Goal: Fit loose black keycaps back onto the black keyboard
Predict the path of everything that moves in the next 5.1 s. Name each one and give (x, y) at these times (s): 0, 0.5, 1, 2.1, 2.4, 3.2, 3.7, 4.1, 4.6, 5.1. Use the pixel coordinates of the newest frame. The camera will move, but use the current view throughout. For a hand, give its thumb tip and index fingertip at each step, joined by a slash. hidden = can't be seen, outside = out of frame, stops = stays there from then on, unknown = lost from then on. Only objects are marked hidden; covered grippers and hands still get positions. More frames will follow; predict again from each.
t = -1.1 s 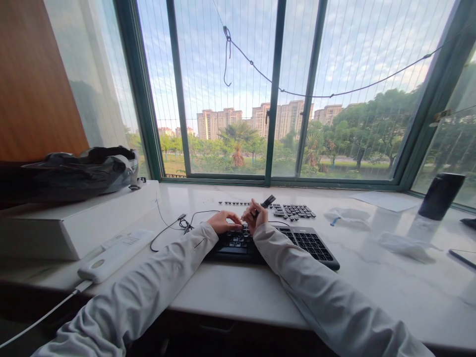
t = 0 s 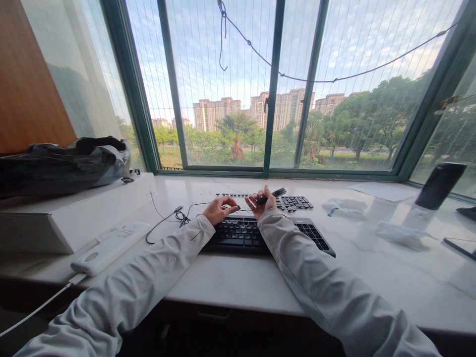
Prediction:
black keycap puller tool: (271, 196) (273, 196) (274, 193) (249, 194) (245, 199) (253, 198) (293, 202) (291, 196) (295, 195) (300, 190)
left hand: (240, 208)/(237, 207) (240, 208)/(236, 207) (240, 208)/(237, 207) (237, 202)/(237, 199) (238, 203)/(238, 199) (235, 205)/(236, 200) (235, 205)/(236, 202) (234, 199)/(235, 196) (254, 197)/(253, 196) (255, 199)/(253, 198)
right hand: (267, 183)/(262, 196) (270, 182)/(266, 195) (271, 181)/(265, 194) (240, 200)/(246, 202) (239, 203)/(241, 208) (246, 202)/(247, 202) (296, 207)/(296, 204) (292, 201)/(296, 201) (297, 198)/(300, 200) (298, 194)/(302, 200)

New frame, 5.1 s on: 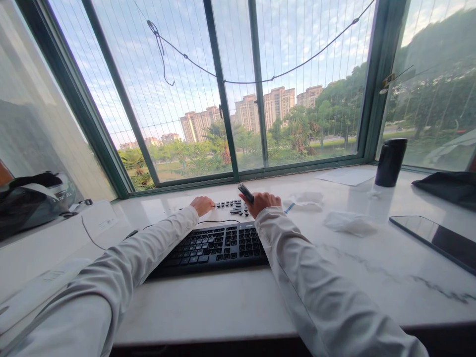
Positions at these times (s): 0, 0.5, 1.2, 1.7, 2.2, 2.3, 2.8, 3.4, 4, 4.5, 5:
black keycap puller tool: (246, 193) (245, 198) (245, 198) (263, 192) (244, 199) (244, 198) (244, 201) (244, 200) (252, 197) (221, 195) (199, 204)
left hand: (216, 208)/(216, 207) (216, 206)/(215, 207) (214, 206)/(214, 207) (214, 208)/(215, 206) (225, 229)/(223, 220) (224, 228)/(223, 222) (222, 229)/(221, 218) (223, 229)/(222, 220) (179, 231)/(181, 227) (180, 241)/(185, 234) (178, 241)/(186, 234)
right hand: (241, 198)/(253, 202) (245, 200)/(253, 201) (246, 200)/(253, 201) (261, 177)/(252, 197) (240, 186)/(225, 208) (240, 188)/(225, 209) (237, 189)/(225, 206) (238, 189)/(225, 207) (240, 189)/(240, 203) (213, 188)/(218, 204) (193, 199)/(192, 213)

